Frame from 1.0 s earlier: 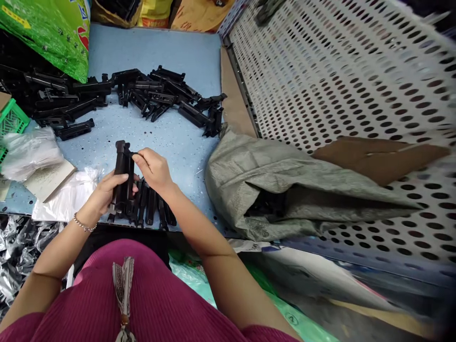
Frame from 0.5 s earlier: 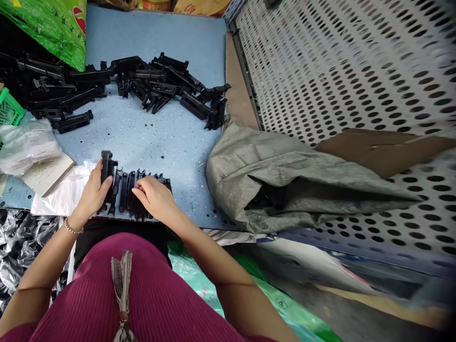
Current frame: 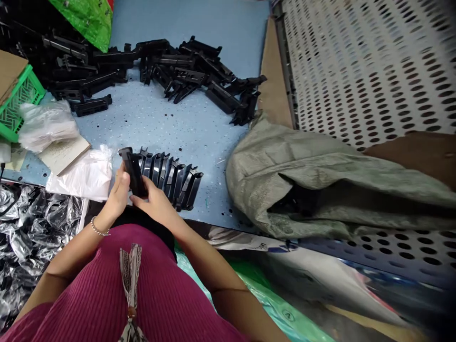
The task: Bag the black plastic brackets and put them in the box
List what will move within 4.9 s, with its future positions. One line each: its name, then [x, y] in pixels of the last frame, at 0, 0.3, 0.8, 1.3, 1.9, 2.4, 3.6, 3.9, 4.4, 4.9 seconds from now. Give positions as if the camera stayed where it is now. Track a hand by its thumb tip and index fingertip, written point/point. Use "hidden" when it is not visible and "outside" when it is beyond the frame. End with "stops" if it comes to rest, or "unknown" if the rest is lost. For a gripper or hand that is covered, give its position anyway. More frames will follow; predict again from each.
bunch of black plastic brackets: [133, 173] [131, 173] [112, 169] [98, 184] hidden hidden hidden hidden hidden hidden
bunch of black plastic brackets: [147, 167] [147, 167] [147, 167] [147, 167] [141, 172] [127, 177] [96, 195] [105, 190] hidden hidden
bunch of black plastic brackets: [163, 174] [163, 174] [163, 174] [163, 174] [163, 174] [163, 174] [163, 174] [163, 174] [163, 174] [133, 167]
left hand: [124, 174]/[128, 163] [99, 183]/[95, 186] [80, 183]/[89, 180] [95, 206]/[108, 188] [63, 274]/[55, 278] [75, 212]/[75, 211] [94, 210]/[105, 190] [83, 209]/[84, 192] [63, 259]/[60, 261] [70, 219]/[71, 219]
right hand: [133, 198]/[134, 177] [129, 193]/[128, 182] [111, 179]/[109, 178] [102, 189]/[97, 196] [144, 178]/[150, 168] [138, 182]/[139, 168] [101, 194]/[102, 196] [106, 192]/[99, 197] [144, 174]/[128, 166] [148, 169]/[142, 162]

